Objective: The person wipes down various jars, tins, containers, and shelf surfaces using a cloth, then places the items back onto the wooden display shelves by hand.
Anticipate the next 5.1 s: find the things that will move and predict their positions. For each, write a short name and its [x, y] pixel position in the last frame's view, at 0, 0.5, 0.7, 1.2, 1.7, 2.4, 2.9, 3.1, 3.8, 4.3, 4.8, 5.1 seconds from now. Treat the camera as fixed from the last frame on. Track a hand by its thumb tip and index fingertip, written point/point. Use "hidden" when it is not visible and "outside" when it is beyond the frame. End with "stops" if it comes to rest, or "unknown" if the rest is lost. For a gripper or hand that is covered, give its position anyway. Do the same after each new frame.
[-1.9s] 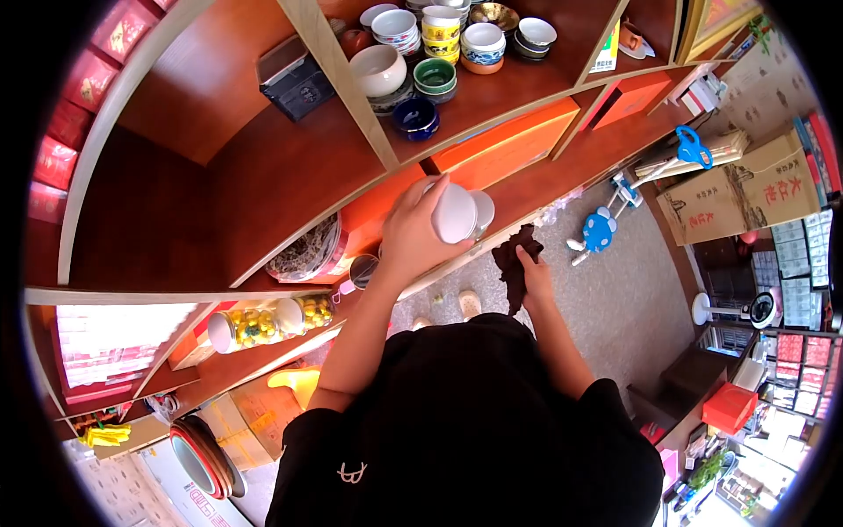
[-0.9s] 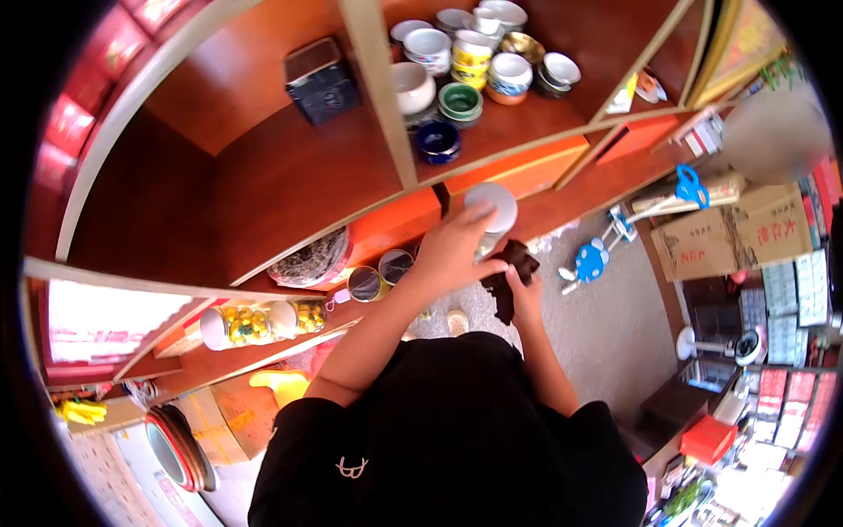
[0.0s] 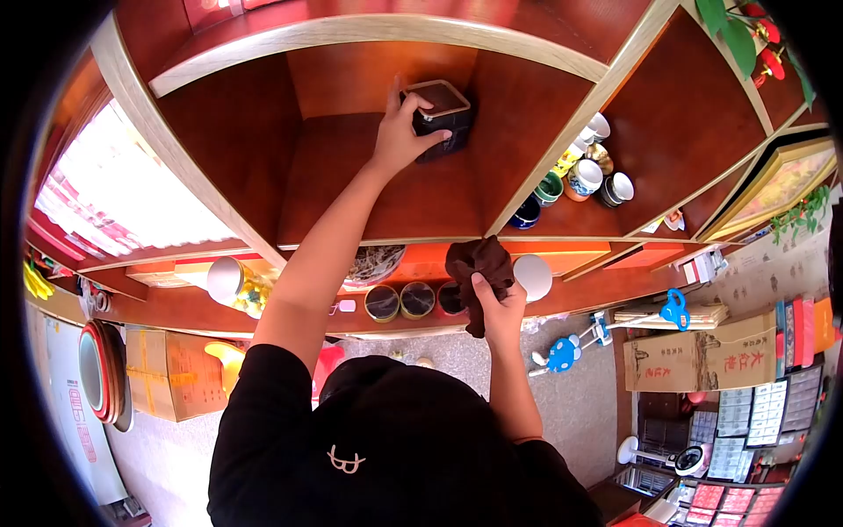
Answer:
dark brown cloth: [477, 273] [504, 254] [396, 262] [375, 298] [425, 300] [410, 311] [455, 291] [458, 276] [419, 316] [440, 312] [414, 190] [425, 173]
black square tin with gold rim: [439, 117] [421, 158] [437, 230] [397, 266] [358, 293] [367, 313] [392, 311] [391, 303] [359, 283] [318, 303] [290, 329] [284, 329]
left hand: [444, 132]/[425, 100] [429, 195]/[376, 112] [410, 303]/[374, 223] [387, 339]/[335, 251] [357, 323]/[318, 242] [324, 306]/[356, 264] [303, 290]/[358, 252] [338, 287]/[322, 249] [299, 302]/[327, 258] [358, 358]/[256, 289] [311, 371]/[237, 317] [306, 375]/[239, 318]
right hand: [475, 275]/[476, 267] [482, 264]/[479, 249] [364, 341]/[362, 259] [355, 362]/[333, 325] [403, 308]/[395, 290] [426, 327]/[408, 302] [456, 266]/[425, 252] [463, 282]/[442, 266] [428, 266]/[386, 254] [478, 289]/[444, 271] [423, 219]/[437, 200] [415, 175]/[424, 160]

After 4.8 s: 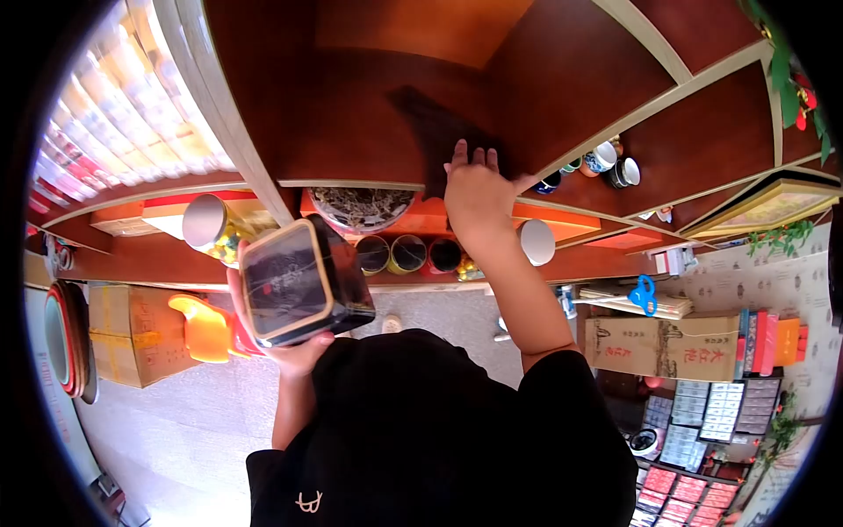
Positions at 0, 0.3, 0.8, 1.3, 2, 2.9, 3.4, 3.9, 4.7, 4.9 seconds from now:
dark brown cloth: [445, 136] [451, 121] [410, 65] [351, 102] [362, 73] outside [300, 177] [470, 164] [611, 55] [596, 32]
black square tin with gold rim: [306, 282] [294, 283] [280, 294] [282, 304] [275, 302] [251, 338] [287, 321] [309, 321] stops
left hand: [332, 335]/[230, 266] [321, 339]/[230, 268] [304, 342]/[223, 286] [307, 352]/[221, 296] [300, 354]/[219, 290] [281, 383]/[200, 333] [314, 378]/[225, 304] [327, 379]/[246, 291] unknown
right hand: [454, 168]/[467, 150] [442, 121]/[450, 107] [386, 68]/[391, 54] [302, 122]/[308, 108] [337, 83]/[343, 65] [304, 8]/outside [288, 141]/[296, 119] [479, 174]/[482, 172] [569, 77]/[583, 57] [542, 29]/[557, 7]

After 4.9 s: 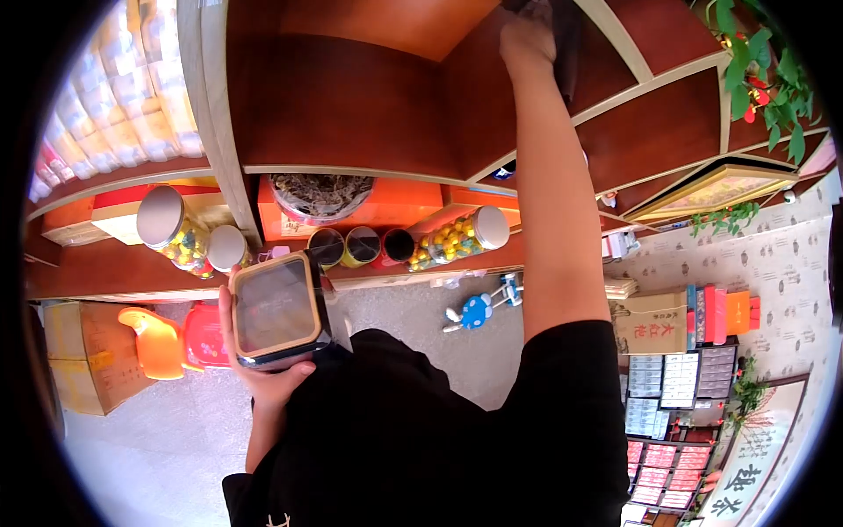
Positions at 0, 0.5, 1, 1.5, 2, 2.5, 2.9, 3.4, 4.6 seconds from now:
dark brown cloth: [560, 33] [465, 98] [442, 146] [456, 226] [535, 282] [497, 259] [504, 274] [552, 240] [451, 170]
black square tin with gold rim: [287, 311] [290, 272] [405, 91] [448, 69] [442, 53] stops
clear jar of gold-wrapped balls with silver lid: [477, 232] [477, 232] [477, 232] [477, 232] [477, 232] [484, 232] [482, 240] [462, 216] [340, 111]
left hand: [313, 368]/[222, 286] [327, 335]/[225, 239] [421, 109]/[388, 38] [457, 86]/[430, 26] [458, 73]/[429, 19] [490, 256]/[491, 224] [498, 261]/[488, 212] [496, 255]/[458, 188] [324, 114]/[313, 51]
right hand: [509, 27]/[526, 8] [430, 98]/[436, 93] [438, 157]/[446, 139] [472, 225]/[485, 212] [556, 277]/[554, 273] [514, 257]/[516, 237] [519, 264]/[528, 243] [564, 273]/[550, 210] [450, 186]/[453, 156]

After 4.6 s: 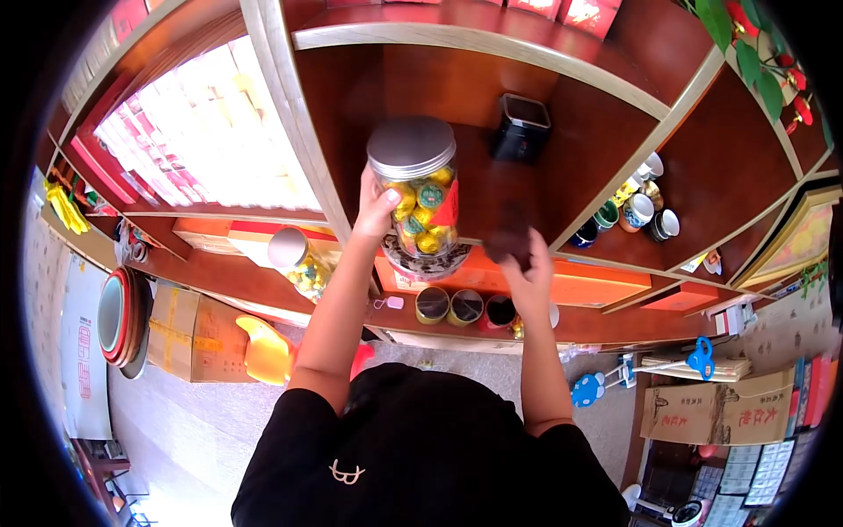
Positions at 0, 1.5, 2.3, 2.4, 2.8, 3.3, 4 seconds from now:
dark brown cloth: [510, 237] [430, 180] [426, 112] [426, 114] [510, 220] [584, 338] [593, 315]
clear jar of gold-wrapped balls with silver lid: [418, 188] [404, 153] [406, 97] stops
left hand: [391, 193]/[392, 142] [412, 215]/[363, 176] [405, 234]/[397, 214] [403, 232]/[397, 213] [414, 239]/[415, 228] [544, 333]/[554, 300] [581, 332]/[581, 283]
right hand: [506, 251]/[514, 225] [387, 197]/[435, 153] [395, 116]/[435, 111] [396, 118]/[431, 111] [518, 214]/[514, 193] [584, 335]/[586, 328] [559, 341]/[595, 309]

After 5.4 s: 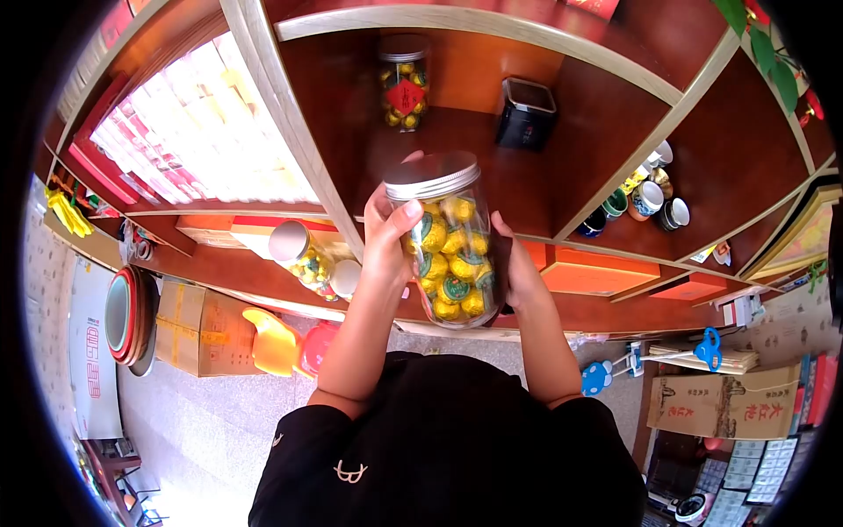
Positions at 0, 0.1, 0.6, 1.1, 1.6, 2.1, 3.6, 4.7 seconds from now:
dark brown cloth: [501, 270] [501, 281] [508, 307] [506, 189] [459, 283] [451, 195] [323, 256] [341, 299]
clear jar of gold-wrapped balls with silver lid: [445, 241] [448, 242] [469, 212] [453, 229] [449, 173] [417, 146] [393, 117] [393, 117]
clear jar of gold-wrapped balls with silver lid: [296, 250] [296, 250] [296, 250] [296, 250] [296, 250] [296, 250] [296, 254] [318, 273]
left hand: [415, 208]/[420, 158] [406, 196]/[428, 151] [403, 180]/[408, 136] [443, 225]/[425, 180] [470, 227]/[391, 152] [428, 178]/[370, 125] [317, 262]/[270, 251] [319, 292]/[321, 254]
right hand: [495, 209]/[452, 214] [491, 216]/[447, 224] [532, 256]/[480, 227] [493, 199]/[499, 151] [507, 232]/[464, 215] [419, 219]/[454, 171] [321, 263]/[323, 243] [346, 331]/[334, 287]

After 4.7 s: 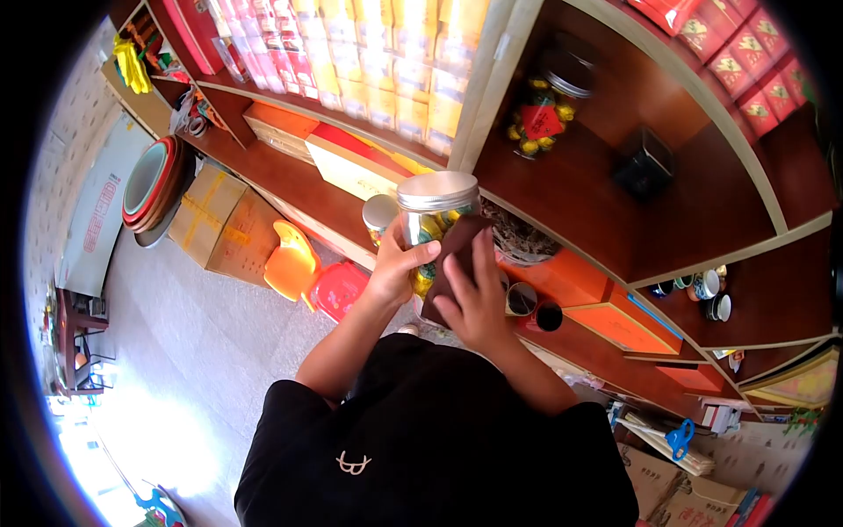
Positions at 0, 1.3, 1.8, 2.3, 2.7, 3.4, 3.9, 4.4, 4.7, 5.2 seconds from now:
dark brown cloth: [454, 263] [544, 290] [578, 298] [596, 219] [590, 223] [599, 156] [569, 211] [462, 236] [439, 235] [393, 233]
clear jar of gold-wrapped balls with silver lid: [436, 227] [519, 248] [598, 211] [608, 169] [608, 153] [607, 111] stops
clear jar of gold-wrapped balls with silver lid: [381, 217] [381, 217] [381, 217] [381, 217] [381, 217] [381, 217] [381, 217] [383, 215] [366, 212] [394, 260]
left hand: [441, 249]/[443, 208] [529, 310]/[488, 209] [595, 265]/[571, 164] [602, 220]/[584, 135] [585, 184]/[574, 132] [567, 173]/[563, 157] [409, 190]/[420, 206] [390, 227]/[372, 194] [380, 224]/[344, 192] [432, 266]/[406, 206]
right hand: [442, 297]/[456, 250] [568, 268]/[540, 235] [600, 262]/[580, 262] [561, 222]/[622, 198] [567, 195]/[611, 180] [576, 137]/[609, 150] [553, 183]/[584, 170] [454, 240]/[465, 218] [444, 232]/[450, 214] [387, 254]/[388, 206]

